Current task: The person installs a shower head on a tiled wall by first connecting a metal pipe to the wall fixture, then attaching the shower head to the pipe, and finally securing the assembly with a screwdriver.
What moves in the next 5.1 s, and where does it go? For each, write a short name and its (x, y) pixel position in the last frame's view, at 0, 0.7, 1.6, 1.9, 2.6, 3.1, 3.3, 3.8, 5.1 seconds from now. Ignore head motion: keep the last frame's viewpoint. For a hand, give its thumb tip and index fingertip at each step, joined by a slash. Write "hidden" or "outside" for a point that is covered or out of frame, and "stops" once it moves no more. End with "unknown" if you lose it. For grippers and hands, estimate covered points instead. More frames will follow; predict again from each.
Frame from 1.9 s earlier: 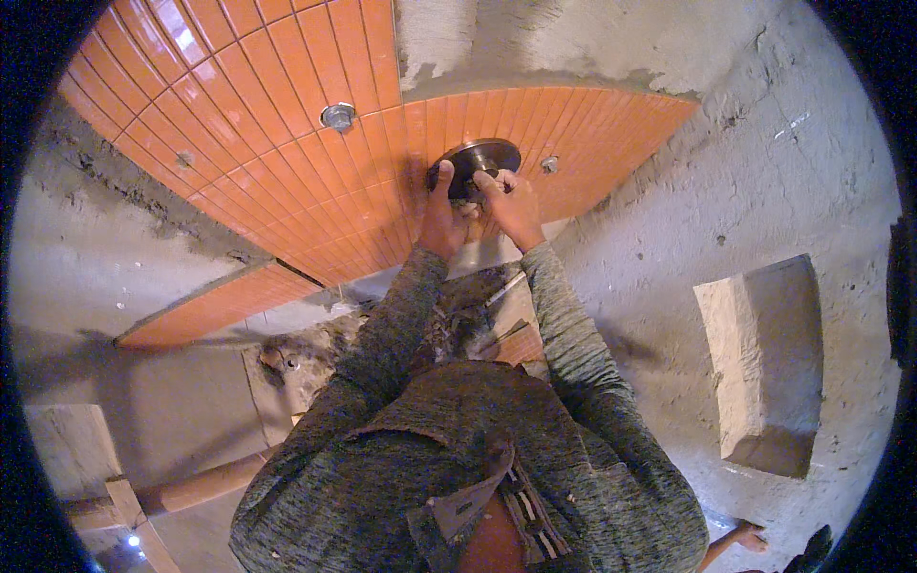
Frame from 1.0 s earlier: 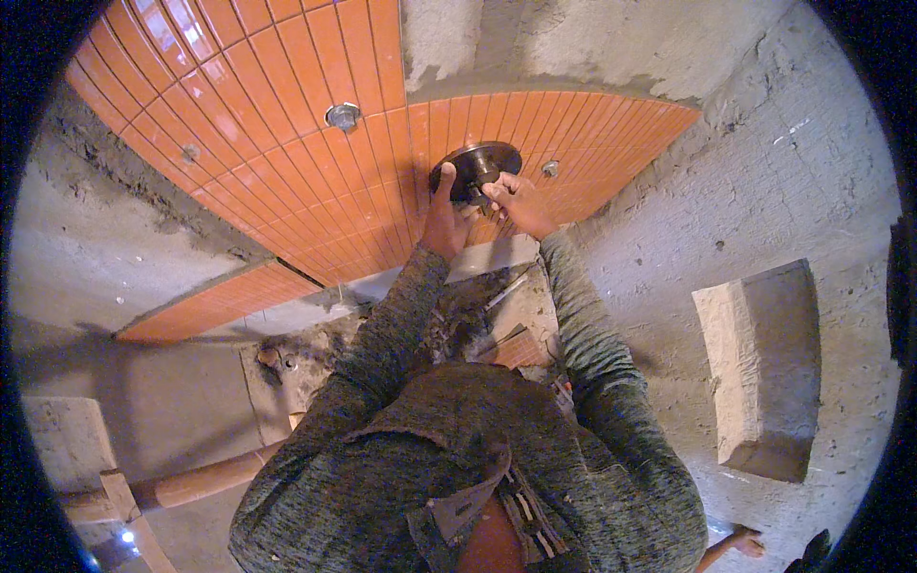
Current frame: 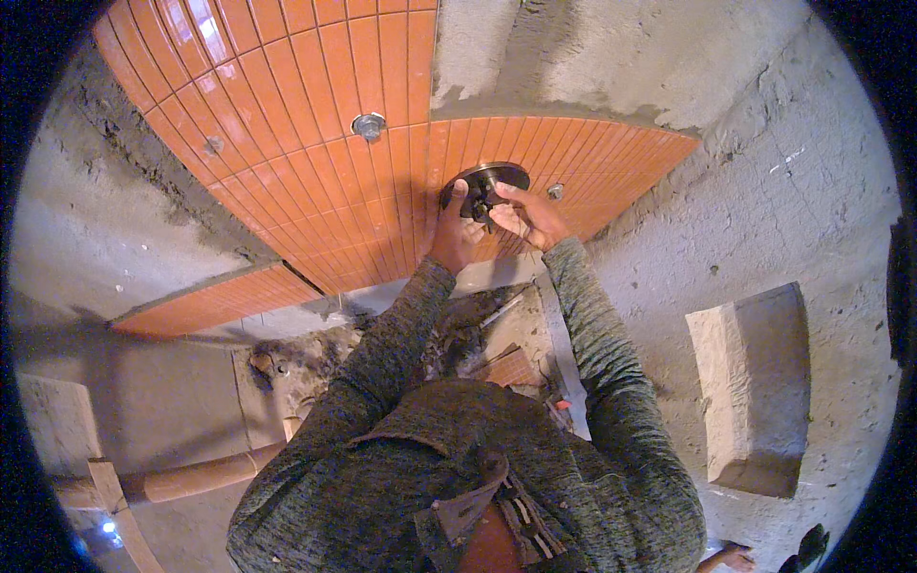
small dark metal knob: (487, 185) (492, 183) (511, 201) (507, 204) (511, 196) (512, 195) (514, 197) (524, 204) (526, 203)
left hand: (455, 184)/(475, 191) (487, 215)/(475, 188) (446, 191)/(459, 190) (437, 186)/(459, 186) (436, 176)/(471, 178) (435, 186)/(463, 190) (439, 190)/(459, 196) (446, 202)/(438, 210) (439, 201)/(439, 212)
right hand: (501, 187)/(494, 195) (482, 196)/(515, 192) (489, 204)/(504, 204) (485, 205)/(496, 208) (487, 192)/(499, 205) (488, 194)/(505, 189) (490, 196)/(509, 187) (503, 198)/(514, 198) (506, 186)/(510, 204)

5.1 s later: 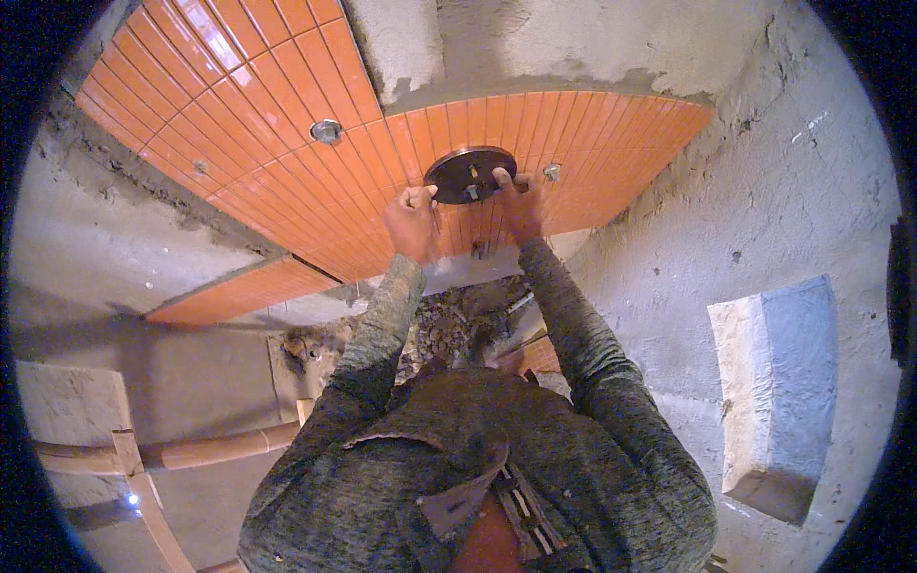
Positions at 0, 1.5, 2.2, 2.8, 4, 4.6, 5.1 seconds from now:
round dark metal cover plate: (470, 173) (474, 169) (473, 174) (472, 162) (470, 151) (474, 147) (470, 167)
left hand: (430, 188)/(431, 199) (475, 195)/(449, 158) (479, 191)/(450, 170) (476, 183)/(449, 161) (473, 181)/(457, 152) (468, 176)/(460, 142) (470, 184)/(465, 149)
right hand: (497, 168)/(506, 187) (499, 171)/(517, 182) (493, 181)/(526, 145) (496, 168)/(530, 138) (493, 162)/(527, 128) (520, 181)/(517, 171) (511, 172)/(494, 161)

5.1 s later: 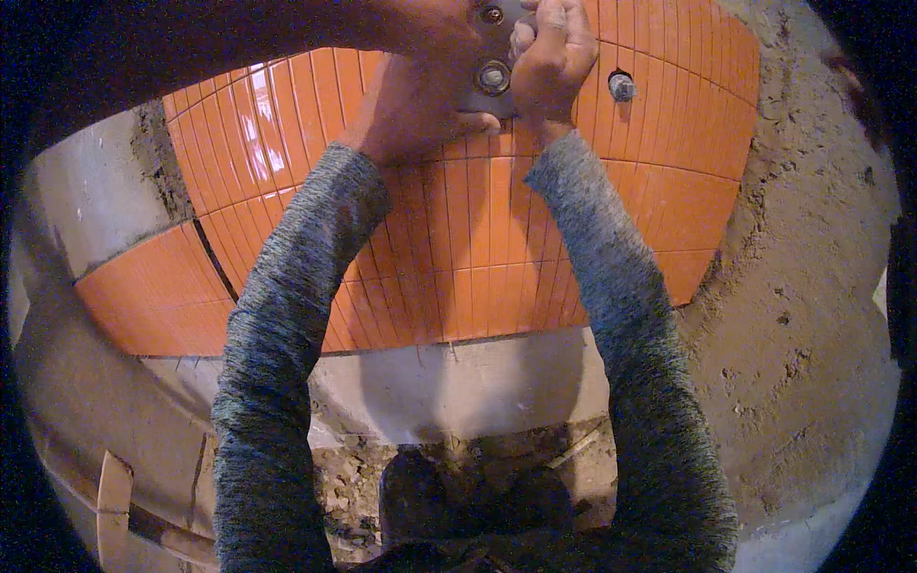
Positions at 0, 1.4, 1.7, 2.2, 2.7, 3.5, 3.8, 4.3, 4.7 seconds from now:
left hand: (496, 132)/(489, 47) (505, 131)/(472, 7) (502, 127)/(472, 7) (496, 108)/(479, 6) (501, 121)/(481, 4) (503, 23)/outside (503, 17)/outside (483, 10)/outside (487, 9)/outside
right hand: outside/(532, 13) (543, 52)/(576, 20) (533, 68)/(573, 30) (535, 65)/(573, 30) (529, 65)/(567, 31) (533, 62)/(565, 17) stops

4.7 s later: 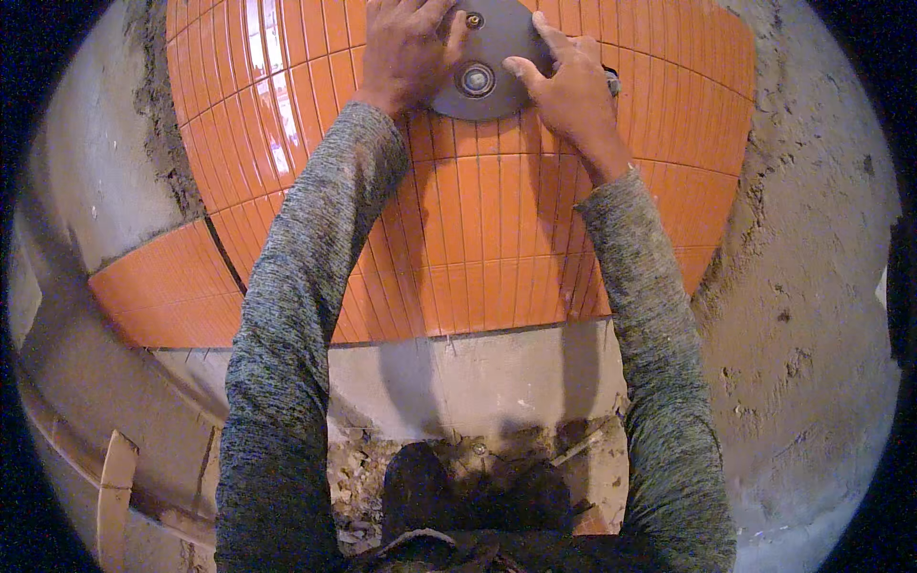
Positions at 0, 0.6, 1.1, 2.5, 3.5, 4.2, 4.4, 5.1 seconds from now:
left hand: (460, 11)/outside (465, 7)/outside (457, 12)/outside (461, 106)/(429, 17) (493, 85)/(451, 15) (485, 75)/(451, 17) (488, 85)/(451, 17) (446, 68)/(422, 12)
right hand: (507, 61)/(540, 18) outside (521, 17)/(524, 7) (493, 116)/(533, 38) (496, 116)/(538, 45) (494, 115)/(538, 47) (491, 118)/(537, 47) (465, 121)/(532, 36)

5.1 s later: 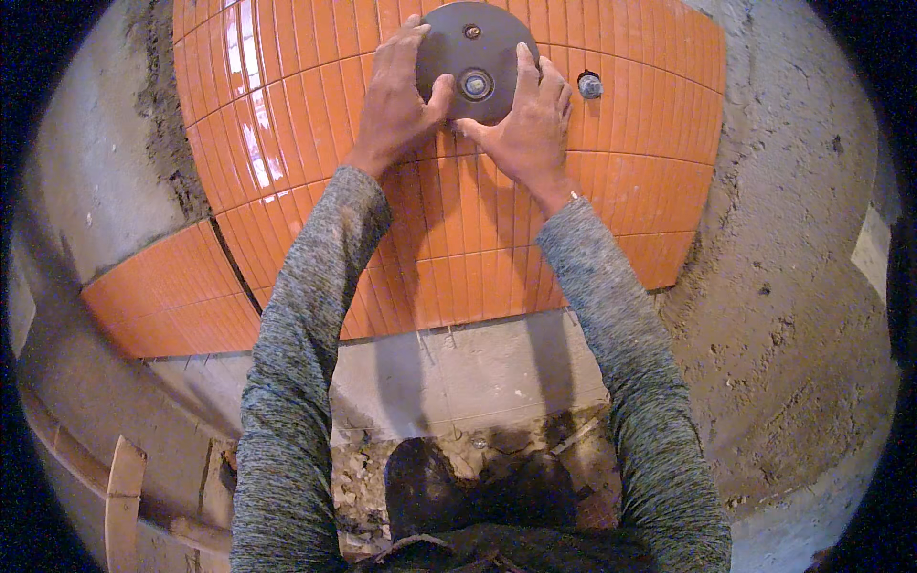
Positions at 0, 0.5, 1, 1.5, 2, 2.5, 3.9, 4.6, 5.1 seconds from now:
left hand: (449, 76)/(429, 26) (442, 68)/(430, 21) (447, 19)/(435, 0) (445, 22)/(435, 9) (432, 24)/(427, 9) (431, 27)/(429, 13) (399, 33)/(390, 15) (377, 337)/(368, 324) (425, 474)/(413, 463)
right hand: (465, 123)/(525, 47) (458, 124)/(516, 60) (450, 121)/(512, 61) (456, 125)/(512, 58) (463, 125)/(515, 59) (467, 125)/(519, 59) (474, 125)/(524, 58) (554, 369)/(562, 355) (524, 448)/(531, 445)

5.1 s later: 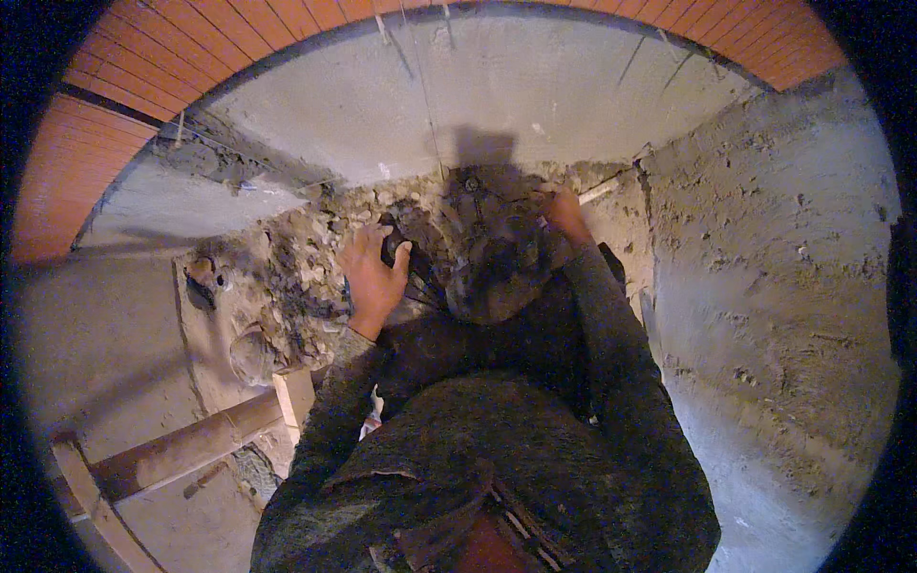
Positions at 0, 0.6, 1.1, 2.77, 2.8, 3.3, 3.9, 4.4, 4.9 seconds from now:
left hand: (404, 245)/(387, 232) (421, 274)/(405, 258) (419, 222)/(402, 213) unknown
right hand: (530, 200)/(537, 196) (479, 230)/(487, 218) (487, 198)/(497, 176) unknown

